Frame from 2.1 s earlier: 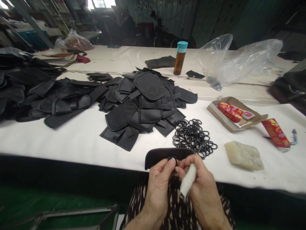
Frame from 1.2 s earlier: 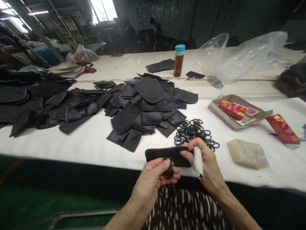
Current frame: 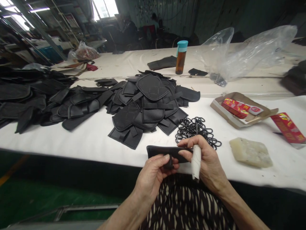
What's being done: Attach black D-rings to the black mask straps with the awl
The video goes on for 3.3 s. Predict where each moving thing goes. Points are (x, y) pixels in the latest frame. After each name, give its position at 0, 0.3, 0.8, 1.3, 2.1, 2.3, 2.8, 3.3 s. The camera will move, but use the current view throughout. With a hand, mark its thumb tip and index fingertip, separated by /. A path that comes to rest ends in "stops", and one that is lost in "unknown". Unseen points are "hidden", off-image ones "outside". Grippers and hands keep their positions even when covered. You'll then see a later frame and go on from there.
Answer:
white-handled awl: (197, 159) (190, 149) (200, 152) outside (299, 170) (294, 167) (278, 180) (221, 169)
black mask pad with strap: (169, 153) (168, 150) (169, 150) (172, 149) (173, 147) (175, 147) (176, 149) (175, 149)
black D-ring: (168, 168) (167, 166) (167, 165) (171, 163) (174, 160) (175, 160) (177, 162) hidden
left hand: (171, 156)/(174, 159) (169, 153)/(172, 156) (167, 152)/(170, 156) (171, 151)/(174, 154) (171, 152)/(176, 151) (173, 152)/(178, 151) (175, 153)/(176, 154) (175, 153)/(179, 155)
right hand: (182, 150)/(188, 150) (178, 142)/(183, 144) (186, 142)/(193, 145) (274, 172)/(253, 159) (271, 151)/(273, 162) (267, 150)/(269, 160) (252, 161)/(252, 173) (200, 156)/(200, 164)

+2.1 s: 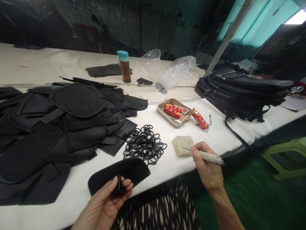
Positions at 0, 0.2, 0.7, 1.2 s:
white-handled awl: (206, 156) (204, 155) (193, 175) (158, 186)
black mask pad with strap: (119, 175) (119, 175) (119, 178) (116, 181)
left hand: (117, 183)/(121, 179) (119, 182)/(123, 180) (119, 184)/(119, 185) (116, 186)/(121, 187)
right hand: (192, 147)/(195, 155) (190, 147)/(193, 154) (178, 165)/(181, 176) (139, 180)/(143, 187)

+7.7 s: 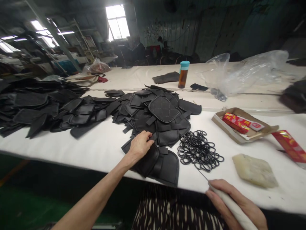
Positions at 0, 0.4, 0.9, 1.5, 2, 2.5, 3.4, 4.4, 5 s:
white-handled awl: hidden (231, 198) (194, 169) (215, 166) (200, 176) (196, 180) (203, 172) (188, 211) (195, 202)
black mask pad with strap: (146, 158) (146, 156) (175, 178) (185, 182) (183, 185) (181, 189) (187, 187) (179, 169) (177, 169)
black D-ring: hidden hidden hidden (196, 159) (188, 160) (184, 161) (184, 164) hidden hidden
left hand: (151, 141)/(152, 139) (148, 139)/(143, 141) (175, 160)/(174, 166) (185, 163)/(185, 170) (187, 165)/(187, 173) (184, 163)/(184, 168) (183, 165)/(185, 162) (178, 169)/(183, 176) (181, 172)/(189, 181)

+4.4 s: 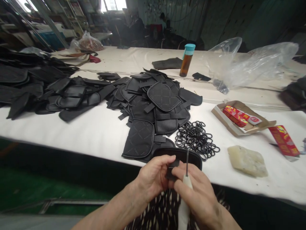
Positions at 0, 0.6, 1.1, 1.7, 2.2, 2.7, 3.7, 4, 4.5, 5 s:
white-handled awl: (185, 198) (191, 188) (188, 182) (187, 181) (198, 167) (199, 171) (228, 173) outside outside (297, 179)
black mask pad with strap: (177, 158) (174, 158) (174, 159) (174, 160) (173, 160) (174, 160) (175, 155) (176, 154) (179, 147) (179, 147)
black D-ring: hidden hidden hidden hidden (173, 180) (171, 180) (171, 172) (173, 169) (180, 162) (179, 163)
left hand: (175, 157)/(181, 164) (178, 160)/(185, 169) (180, 165)/(184, 178) (179, 163)/(184, 178) (175, 162)/(182, 172) (175, 162)/(180, 170) (174, 155)/(178, 164) (176, 154)/(179, 161) (184, 151)/(184, 154) (183, 154)/(185, 155)
right hand: (182, 180)/(174, 189) (184, 172)/(184, 170) (184, 169)/(185, 170) (184, 171)/(185, 172) (185, 153)/(192, 155) (187, 155)/(194, 160) (208, 158)/(215, 157) (278, 177)/(258, 165) (280, 164)/(280, 176) (270, 160)/(271, 172)

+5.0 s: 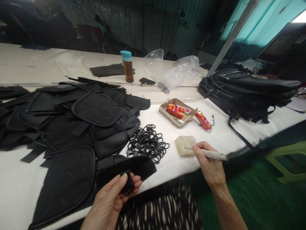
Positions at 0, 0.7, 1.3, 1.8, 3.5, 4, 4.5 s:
white-handled awl: (209, 154) (174, 183) (166, 182) (162, 183) hidden hidden hidden
black mask pad with strap: (126, 170) (124, 180) (122, 181) (123, 181) (120, 191) hidden hidden
left hand: (131, 177)/(134, 176) (125, 182)/(134, 185) (124, 185)/(133, 187) (124, 185)/(132, 187) (115, 191)/(124, 200) outside (97, 182)/(105, 177)
right hand: (195, 146)/(198, 155) (158, 177)/(159, 184) (149, 178)/(150, 183) (143, 180)/(145, 185) unknown

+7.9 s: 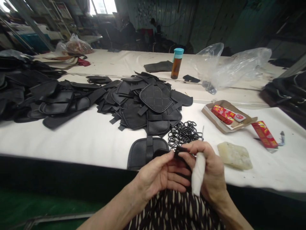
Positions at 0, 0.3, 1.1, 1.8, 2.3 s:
white-handled awl: (198, 171) (203, 172) (217, 177) (204, 180) (197, 170)
black mask pad with strap: (179, 167) (174, 167) (179, 168) (174, 159) (175, 158)
black D-ring: (178, 152) (180, 154) (185, 158) (176, 156) hidden
left hand: (175, 153)/(184, 168) (173, 155)/(176, 163) (178, 163)/(179, 165) (174, 162)/(182, 160) (170, 163)/(173, 155)

